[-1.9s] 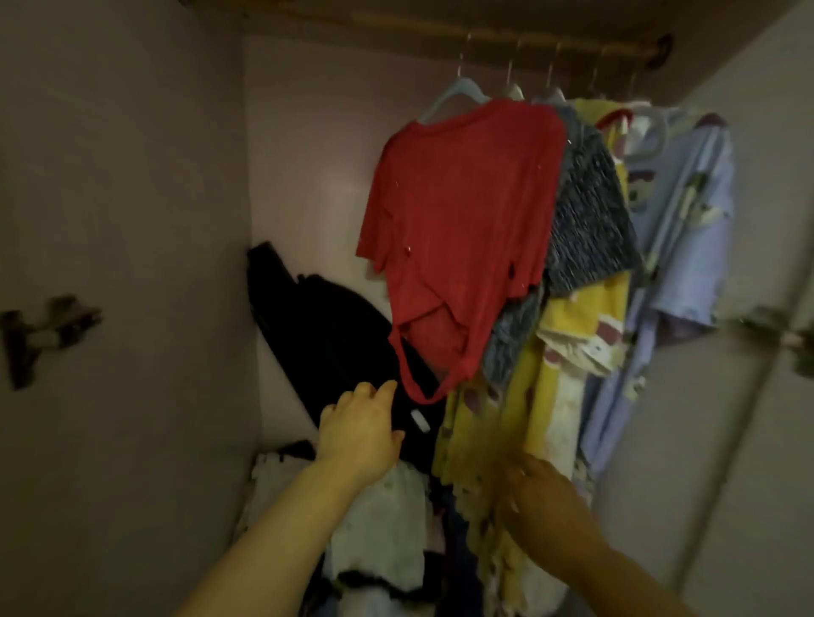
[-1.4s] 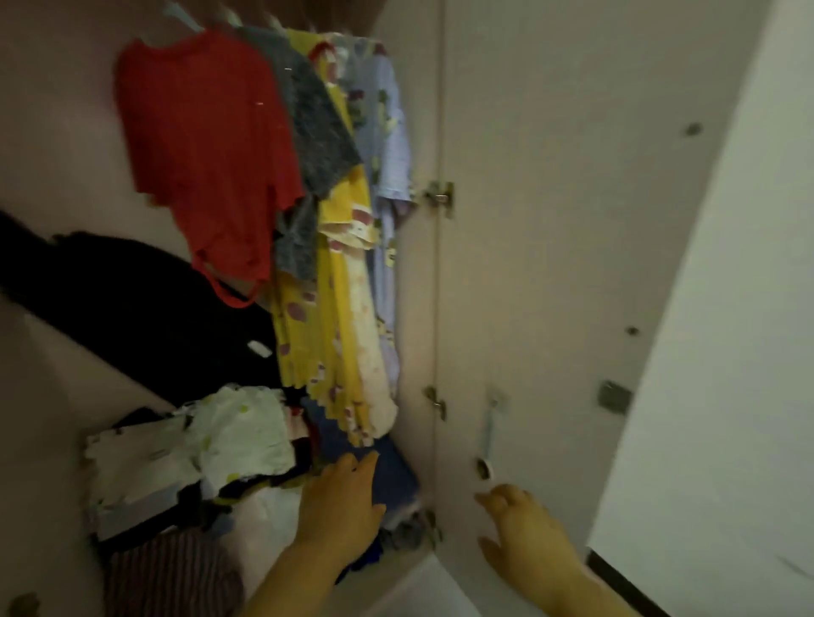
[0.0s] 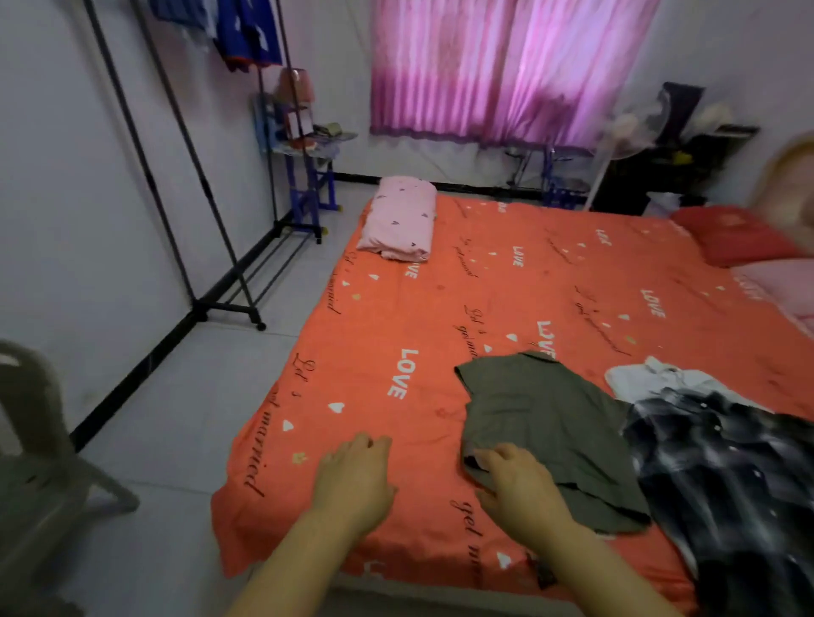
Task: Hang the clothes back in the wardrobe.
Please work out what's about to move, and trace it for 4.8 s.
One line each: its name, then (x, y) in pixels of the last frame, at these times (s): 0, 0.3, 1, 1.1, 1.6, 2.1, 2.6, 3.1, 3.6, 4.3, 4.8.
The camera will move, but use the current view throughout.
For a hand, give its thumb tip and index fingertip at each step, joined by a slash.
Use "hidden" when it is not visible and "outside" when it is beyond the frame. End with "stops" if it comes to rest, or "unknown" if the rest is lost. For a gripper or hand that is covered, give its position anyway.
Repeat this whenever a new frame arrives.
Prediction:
olive green short-sleeved shirt on hanger: (553, 430) (553, 430) (553, 430) (553, 430) (536, 434) (543, 427) (535, 370) (413, 361) outside hidden hidden
left hand: (401, 474)/(390, 429) (464, 423)/(463, 391) (540, 355)/(532, 336) (543, 357)/(534, 339) (536, 389)/(526, 377) (534, 389)/(525, 372) (508, 347)/(495, 320) (374, 378)/(314, 283) unknown
right hand: (474, 483)/(472, 444) (538, 452)/(541, 420) (586, 372)/(582, 364) (585, 371)/(585, 364) (562, 375)/(567, 362) (563, 379)/(566, 360) (563, 344)/(554, 305) (452, 323)/(417, 252) unknown

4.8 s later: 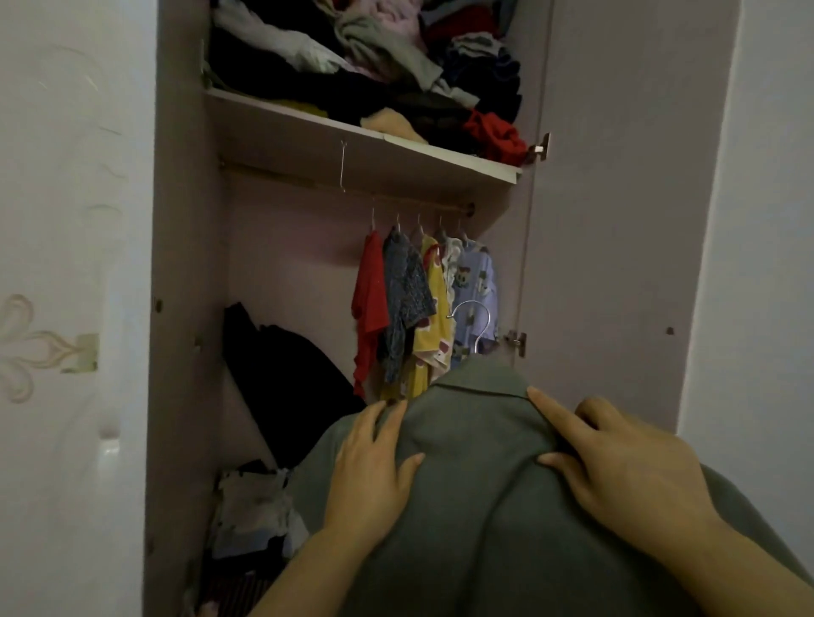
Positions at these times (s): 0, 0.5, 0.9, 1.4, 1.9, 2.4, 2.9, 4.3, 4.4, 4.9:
olive green short-sleeved shirt on hanger: (490, 515) (422, 371) (382, 315) (350, 264) (350, 272) (357, 286) (357, 292) hidden hidden hidden
left hand: (423, 440)/(401, 383) (388, 339)/(374, 305) (351, 292)/(338, 267) (319, 250)/(313, 233) (323, 276)/(319, 258) (342, 296)/(332, 277) (362, 392)/(349, 367) unknown
right hand: (531, 457)/(520, 399) (456, 351)/(452, 315) (389, 276)/(389, 246) (354, 210)/(355, 203) (370, 234)/(370, 219) (368, 272)/(369, 250) (386, 381)/(386, 361) unknown

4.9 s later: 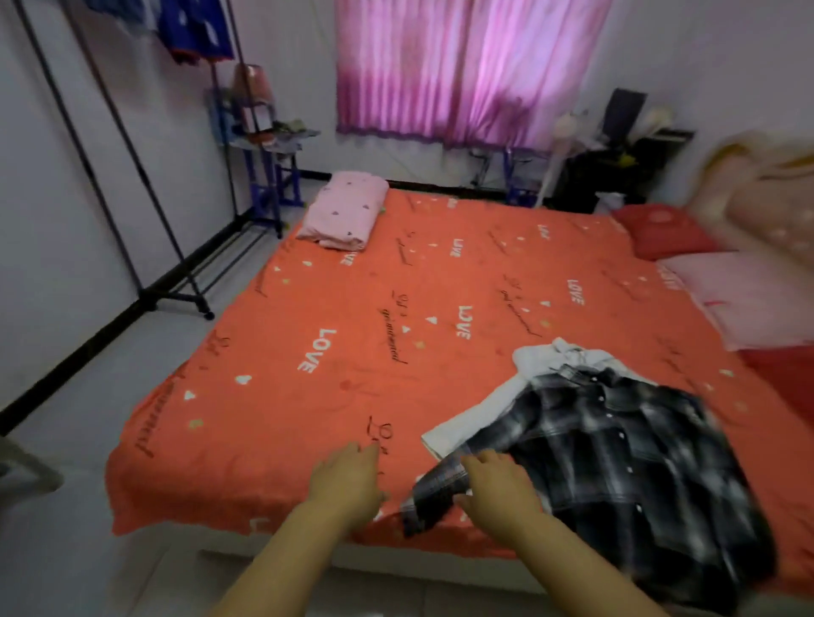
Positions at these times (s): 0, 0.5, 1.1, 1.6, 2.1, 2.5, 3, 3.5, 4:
black and white plaid shirt on hanger: (630, 471) (630, 471) (630, 471) (630, 471) (605, 456) (594, 473) (615, 428) (566, 410) outside
left hand: (391, 488)/(378, 441) (518, 427)/(509, 397) (643, 419)/(620, 391) (642, 379)/(624, 363) (609, 379)/(590, 364) (600, 393)/(582, 380) (609, 348)/(589, 329) (579, 350)/(563, 350) outside
right hand: (451, 493)/(457, 455) (568, 449)/(580, 425) (687, 432)/(683, 414) (671, 394)/(666, 381) (608, 366)/(604, 361) (597, 374)/(594, 370) (612, 338)/(609, 338) (598, 331)/(597, 328) outside

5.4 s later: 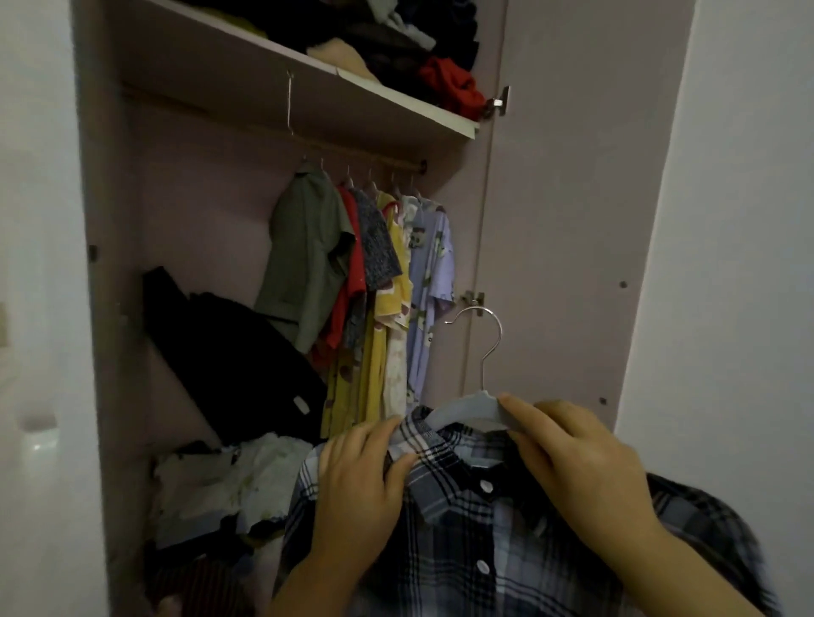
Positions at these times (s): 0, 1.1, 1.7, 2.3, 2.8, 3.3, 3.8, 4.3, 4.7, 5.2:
black and white plaid shirt on hanger: (490, 553) (298, 265) (278, 227) (284, 253) (289, 308) stops
left hand: (409, 446)/(398, 421) (252, 220)/(244, 198) (241, 214)/(234, 194) (245, 239)/(238, 220) (249, 351)/(232, 328) (240, 612)/(202, 588) unknown
right hand: (519, 431)/(505, 399) (301, 187)/(295, 175) (287, 158)/(283, 142) (272, 232)/(265, 212) (292, 363)/(283, 345) (290, 552)/(268, 524) outside unknown

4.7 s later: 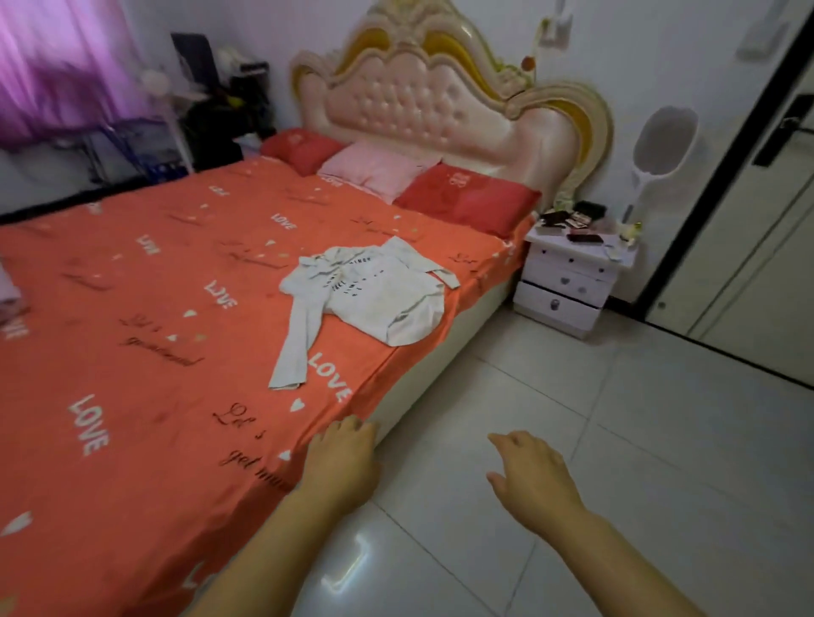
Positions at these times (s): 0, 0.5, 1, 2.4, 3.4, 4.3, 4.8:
white shirt with black lettering on hanger: (375, 295) (375, 295) (375, 295) (353, 282) (278, 266) hidden hidden
left hand: (382, 458)/(380, 420) (365, 337)/(358, 319) (336, 258)/(329, 246) (320, 260)/(307, 259) (207, 241)/(170, 254) unknown
right hand: (485, 460)/(488, 422) (425, 334)/(425, 316) (378, 252)/(377, 242) (331, 253)/(326, 254) (203, 220)/(204, 221) unknown

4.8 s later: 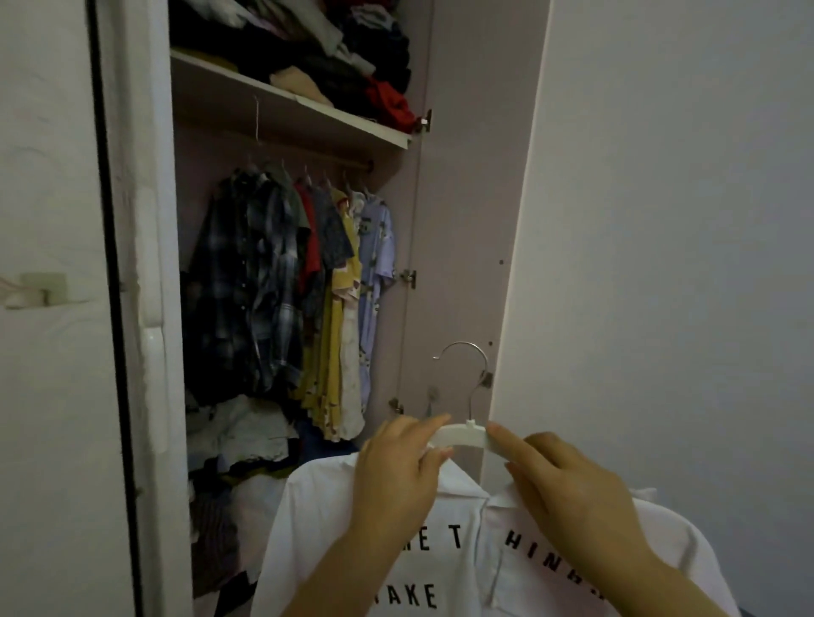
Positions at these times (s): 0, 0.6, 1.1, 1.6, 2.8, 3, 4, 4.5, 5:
white shirt with black lettering on hanger: (477, 560) (370, 376) (285, 309) (242, 235) (234, 259) (234, 259) hidden hidden hidden
left hand: (451, 442)/(451, 406) (339, 318)/(331, 299) (256, 264)/(246, 247) (215, 210)/(206, 193) (170, 294)/(149, 277) (189, 350)/(164, 337) outside unknown
right hand: (518, 483)/(492, 423) (389, 336)/(373, 306) (302, 286)/(285, 262) (246, 184)/(238, 176) (185, 296)/(176, 292) (192, 347)/(174, 340) outside unknown

